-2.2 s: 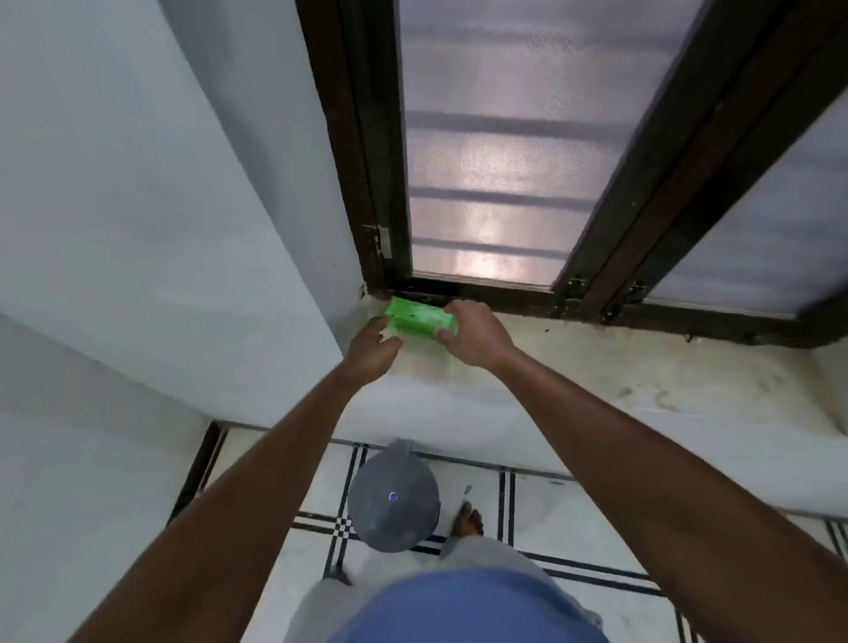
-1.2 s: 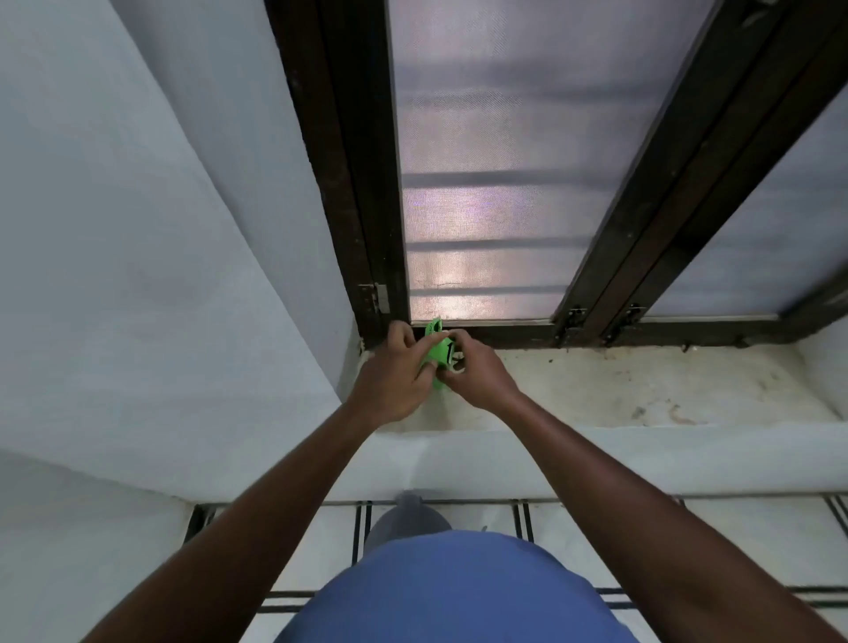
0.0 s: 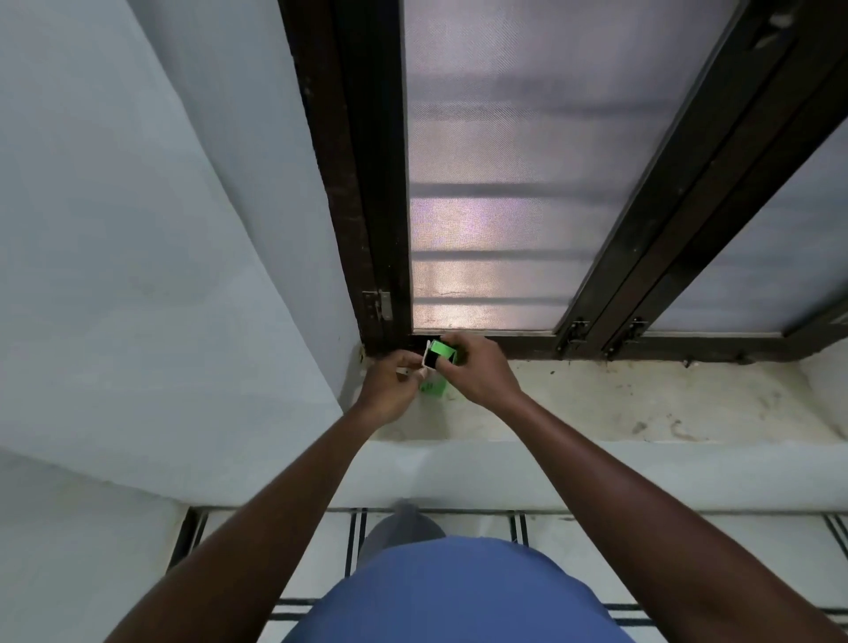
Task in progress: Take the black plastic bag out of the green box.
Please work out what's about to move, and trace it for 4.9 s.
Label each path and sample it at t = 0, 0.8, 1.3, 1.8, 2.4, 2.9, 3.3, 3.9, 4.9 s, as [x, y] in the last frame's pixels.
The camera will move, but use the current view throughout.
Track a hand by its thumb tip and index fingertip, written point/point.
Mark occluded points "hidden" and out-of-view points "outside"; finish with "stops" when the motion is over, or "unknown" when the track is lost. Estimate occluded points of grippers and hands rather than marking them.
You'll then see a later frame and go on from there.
green cardboard box: [436, 366] [436, 371] [453, 374] [452, 374] [455, 400] stops
roll of black plastic bags: [432, 359] [438, 356] [439, 359] [439, 359] [428, 345] [449, 333] [453, 337] [445, 358] [461, 357]
left hand: [426, 368]/[423, 361] [426, 371]/[417, 357] [446, 374]/[438, 370] [429, 355]/[423, 368] [400, 314]/[405, 324] [439, 321]/[434, 336] [436, 337]/[447, 341] [438, 347]/[439, 343] [453, 361]/[442, 347]
right hand: [434, 358]/[440, 340] [431, 366]/[434, 350] [433, 387]/[431, 351] [432, 381]/[432, 342] [420, 368]/[425, 330] [445, 342]/[442, 357] [459, 335]/[453, 342] [481, 359]/[493, 350] [441, 294]/[458, 343]

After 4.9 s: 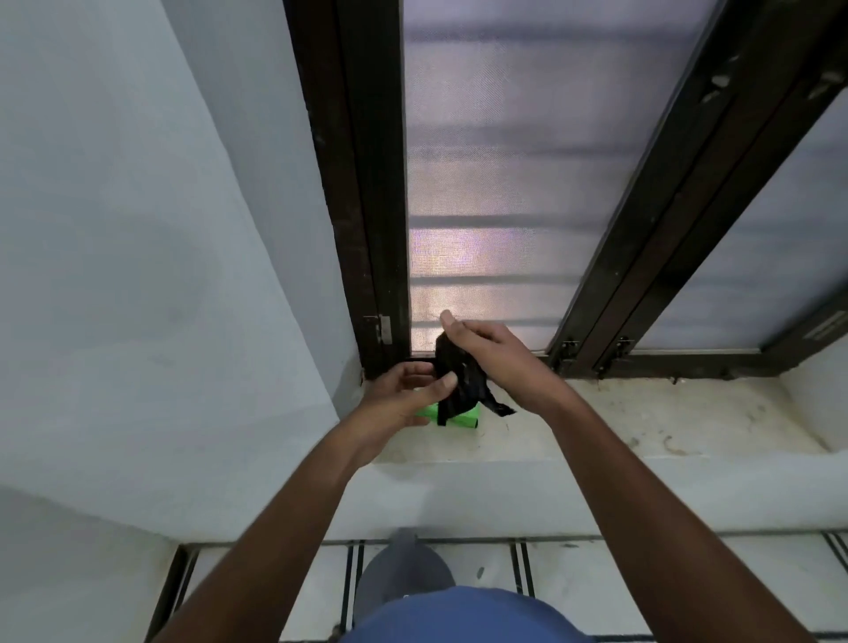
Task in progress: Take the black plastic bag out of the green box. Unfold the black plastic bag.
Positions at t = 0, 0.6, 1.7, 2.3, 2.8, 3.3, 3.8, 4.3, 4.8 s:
roll of black plastic bags: [460, 375] [470, 363] [493, 409] [461, 423] [373, 517] [322, 533] [300, 476] [324, 467] [341, 463]
black plastic bag: hidden hidden hidden [584, 552] [533, 616] outside [564, 554] [592, 528] [610, 522]
left hand: [452, 378]/[441, 367] [454, 389]/[465, 389] [463, 396]/[464, 380] [447, 419]/[452, 418] [346, 499]/[374, 497] [293, 520]/[324, 513] [268, 471]/[296, 467] [314, 445]/[325, 445] [367, 459]/[357, 447]
right hand: [440, 315]/[457, 362] [446, 321]/[449, 326] [473, 362]/[472, 357] [467, 409]/[474, 424] [418, 502]/[423, 513] [424, 520]/[427, 522] [479, 449]/[492, 460] [509, 424]/[533, 433] [505, 449]/[525, 442]

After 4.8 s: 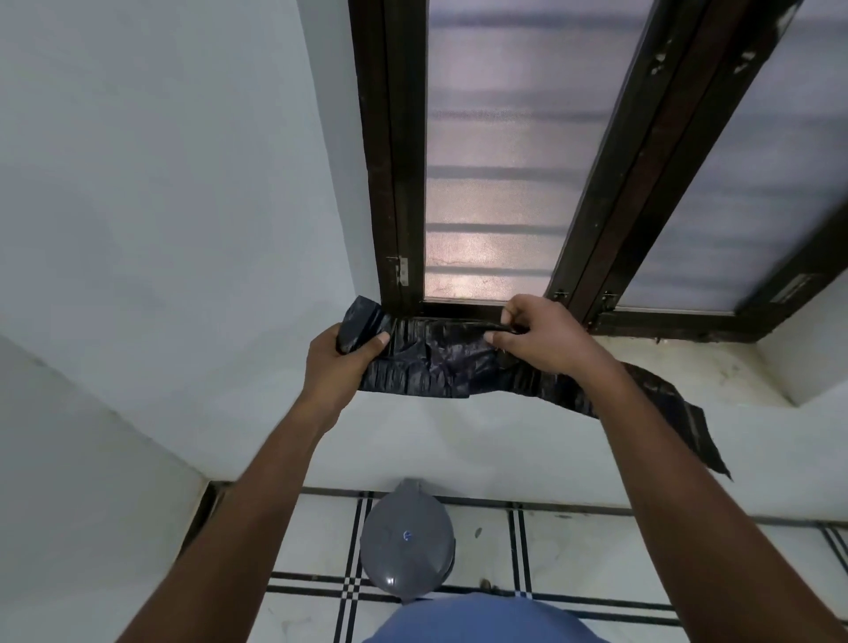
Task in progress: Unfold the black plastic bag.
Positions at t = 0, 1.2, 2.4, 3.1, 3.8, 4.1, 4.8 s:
roll of black plastic bags: [364, 333] [406, 327] [426, 285] [391, 258] [457, 310] [480, 308] [493, 308]
black plastic bag: [563, 384] [510, 382] [645, 287] [479, 281] [500, 214] [569, 196] [641, 229]
left hand: [384, 331]/[376, 326] [424, 316]/[425, 312] [432, 263]/[441, 274] [414, 246]/[419, 254] [490, 299]/[489, 308] [509, 296]/[507, 306] [532, 286]/[521, 301]
right hand: [489, 335]/[504, 330] [440, 316]/[445, 325] [491, 290]/[497, 313] [472, 248]/[460, 270] [503, 234]/[519, 262] [522, 304]/[538, 271] [547, 290]/[550, 288]

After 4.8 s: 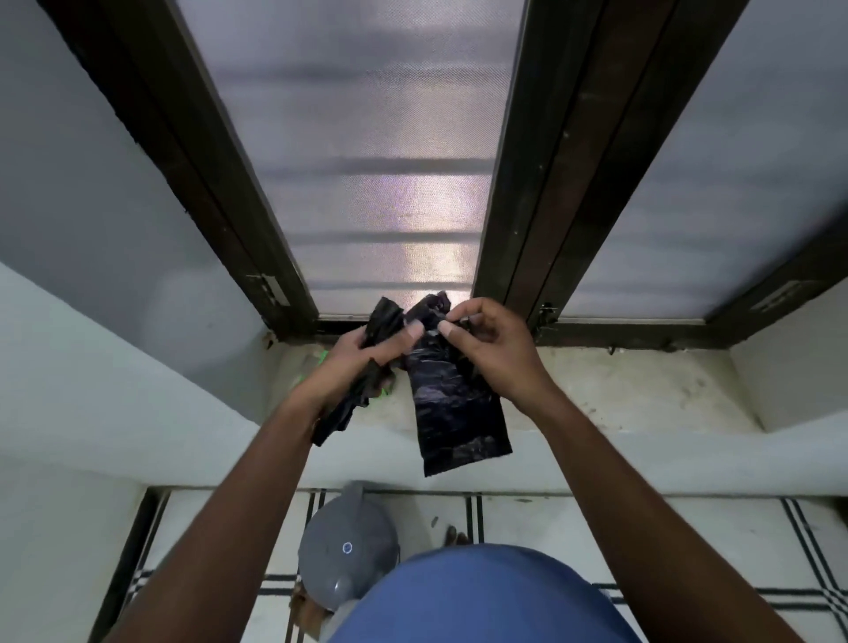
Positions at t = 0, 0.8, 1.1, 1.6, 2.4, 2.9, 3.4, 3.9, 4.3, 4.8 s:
roll of black plastic bags: [364, 363] [346, 345] [361, 342] [400, 378] [358, 365] [338, 387] [332, 377] [322, 378] [336, 376] [316, 384]
black plastic bag: [453, 391] [142, 457] [331, 384] [479, 332] [160, 474] stops
left hand: [419, 330]/[409, 347] [398, 329]/[397, 334] [403, 320]/[400, 331] [378, 353]/[391, 356] [317, 341]/[332, 335] [295, 346]/[288, 353] [271, 334]/[293, 335] [284, 337]/[283, 330] [298, 343]/[303, 331] [284, 337]/[288, 326]
right hand: [446, 328]/[451, 322] [420, 362]/[429, 334] [422, 381]/[425, 364] [452, 368]/[467, 376] [417, 359]/[421, 360] [347, 347]/[353, 344] [332, 320]/[335, 325] [335, 314]/[336, 311] [336, 319]/[337, 308] [326, 323]/[339, 338]

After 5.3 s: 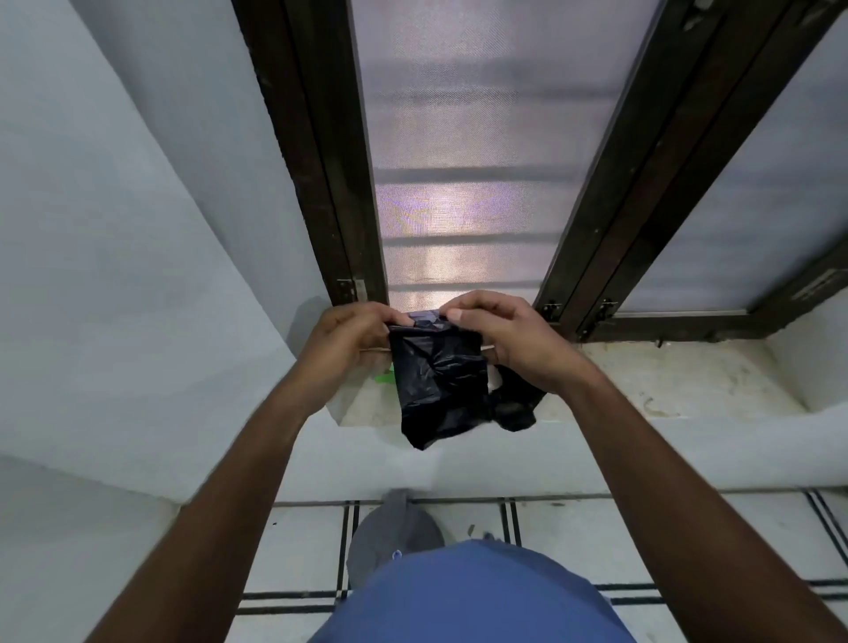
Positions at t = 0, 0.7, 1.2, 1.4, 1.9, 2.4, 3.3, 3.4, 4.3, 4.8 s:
green cardboard box: [387, 375] [387, 375] [387, 375] [387, 375] [387, 375] [387, 375] [387, 375] [387, 375] [403, 367] [415, 363]
roll of black plastic bags: [437, 367] [446, 375] [433, 364] [434, 358] [432, 344] [433, 358] [432, 353] [430, 361] [380, 393] [362, 341]
left hand: [390, 325]/[406, 328] [411, 319]/[411, 320] [394, 337]/[409, 320] [417, 322]/[416, 332] [379, 345]/[406, 326] [405, 347]/[413, 329] [392, 341]/[410, 339] [412, 334]/[405, 337] [373, 394]/[383, 415] [355, 342]/[349, 333]
right hand: [455, 318]/[445, 318] [448, 329]/[444, 322] [448, 326]/[444, 326] [447, 331]/[443, 320] [454, 324]/[448, 326] [450, 332]/[444, 335] [454, 355]/[446, 340] [452, 361]/[443, 345] [407, 387]/[407, 342] [414, 380]/[405, 345]

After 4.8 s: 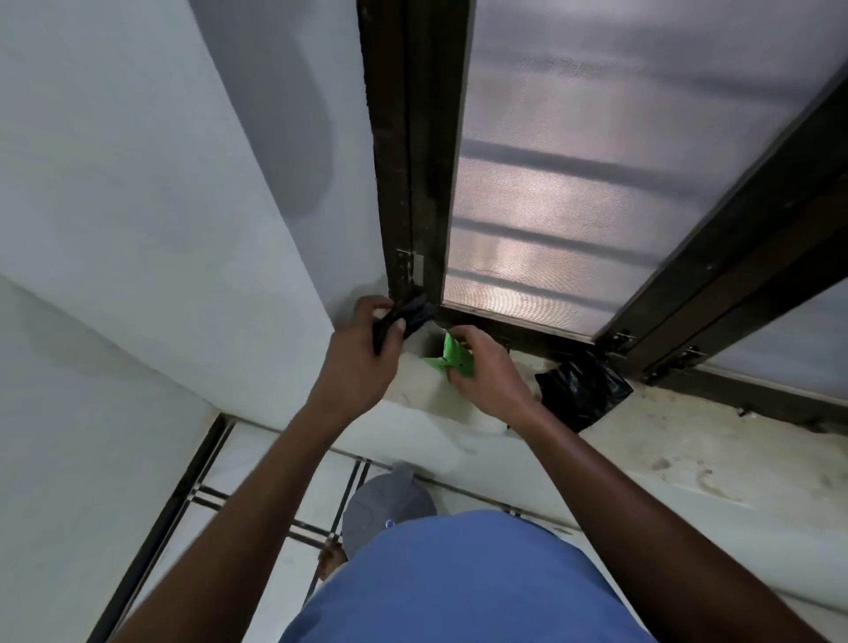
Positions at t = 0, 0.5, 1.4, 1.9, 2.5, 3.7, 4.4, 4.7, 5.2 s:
green cardboard box: [454, 355] [462, 362] [454, 360] [451, 360] [445, 345] [410, 354] stops
roll of black plastic bags: [403, 321] [442, 346] [462, 347] hidden hidden hidden hidden hidden hidden
black plastic bag: [580, 390] [580, 390] [580, 390] [580, 390] [580, 390] [570, 413] [446, 445] [400, 481] [342, 590]
left hand: [395, 320]/[392, 309] [432, 336]/[440, 327] [442, 338]/[434, 329] [440, 335]/[445, 334] [417, 339]/[429, 332] [528, 451]/[541, 434] [415, 406]/[419, 432] [347, 487]/[354, 497] [268, 578]/[274, 627]
right hand: [448, 372]/[449, 334] [446, 374]/[450, 341] [462, 353]/[462, 336] [453, 356]/[464, 331] [444, 368]/[448, 325] [576, 446]/[572, 427] [474, 450]/[471, 466] [433, 495]/[431, 525] [343, 606]/[342, 623]

